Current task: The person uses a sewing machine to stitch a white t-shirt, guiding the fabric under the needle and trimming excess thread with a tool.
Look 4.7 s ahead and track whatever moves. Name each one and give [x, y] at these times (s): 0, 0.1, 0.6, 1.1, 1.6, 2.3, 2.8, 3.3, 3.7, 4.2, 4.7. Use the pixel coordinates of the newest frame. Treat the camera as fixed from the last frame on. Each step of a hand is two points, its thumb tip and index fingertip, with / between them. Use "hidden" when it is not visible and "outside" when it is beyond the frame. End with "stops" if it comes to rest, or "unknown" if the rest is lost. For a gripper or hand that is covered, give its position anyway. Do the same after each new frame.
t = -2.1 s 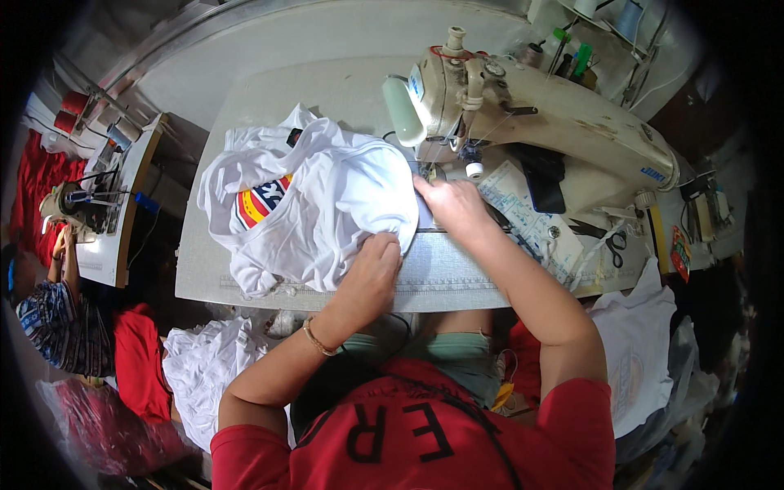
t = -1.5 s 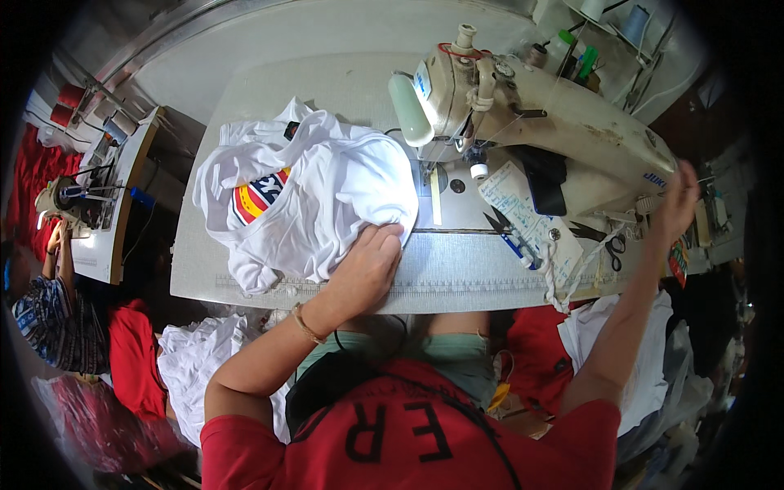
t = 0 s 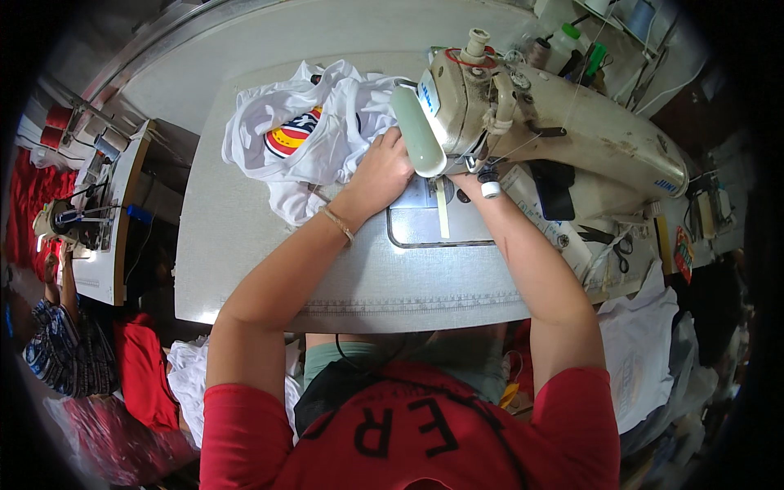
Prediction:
left hand: [412, 167]/[422, 155] [411, 174]/[416, 165] [423, 211]/[428, 204] [422, 204]/[422, 192] [411, 205]/[424, 193] [411, 202]/[431, 190] [410, 207]/[424, 195] stops
right hand: [439, 156]/[440, 144] [435, 149]/[437, 136] [451, 167]/[456, 159] [451, 217]/[438, 206] [453, 213]/[441, 204] [457, 205]/[443, 196] [458, 205]/[442, 195] [459, 201]/[441, 193] [460, 202]/[442, 192] [610, 234]/[615, 212] [606, 234]/[623, 208]

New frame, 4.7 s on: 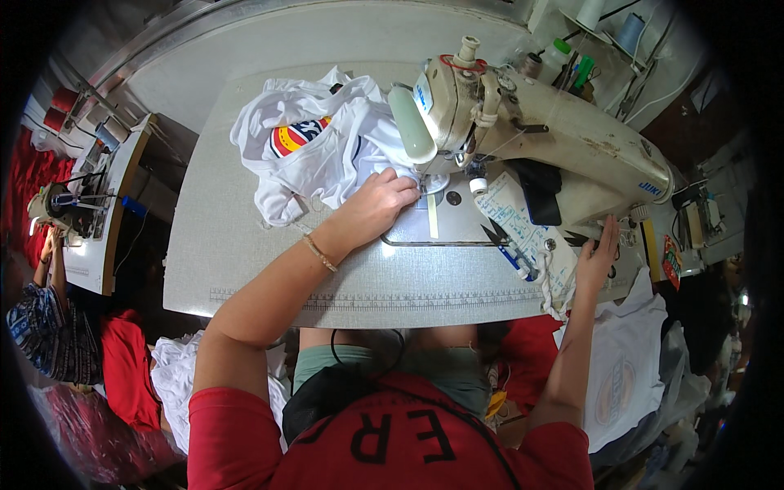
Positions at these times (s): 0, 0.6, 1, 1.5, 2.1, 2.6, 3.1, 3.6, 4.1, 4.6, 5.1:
white t-shirt with logo: [321, 145] [320, 146] [318, 142] [311, 136] [298, 179] [294, 234] [293, 236] [298, 239] [200, 349] [269, 268] [284, 246]
blue-handled thread snips: [507, 249] [507, 249] [504, 232] [438, 185] [408, 239] [511, 252] stops
left hand: [403, 205]/[416, 196] [402, 203]/[414, 195] [401, 185]/[409, 178] [398, 153]/[395, 153] [332, 247]/[330, 247] [364, 325]/[367, 302] [374, 332]/[375, 309] [212, 198]/[196, 179] [66, 385]/[59, 360] [169, 133]/[156, 106] [160, 253]/[159, 252]
right hand: [593, 241]/[609, 215] [597, 241]/[608, 219] [494, 223]/[495, 201] [439, 160]/[433, 164] [412, 235]/[405, 225] [387, 293]/[374, 238] [391, 292]/[386, 241] [395, 292]/[387, 246] [389, 344]/[363, 333] [419, 242]/[420, 201] [406, 309]/[385, 295]

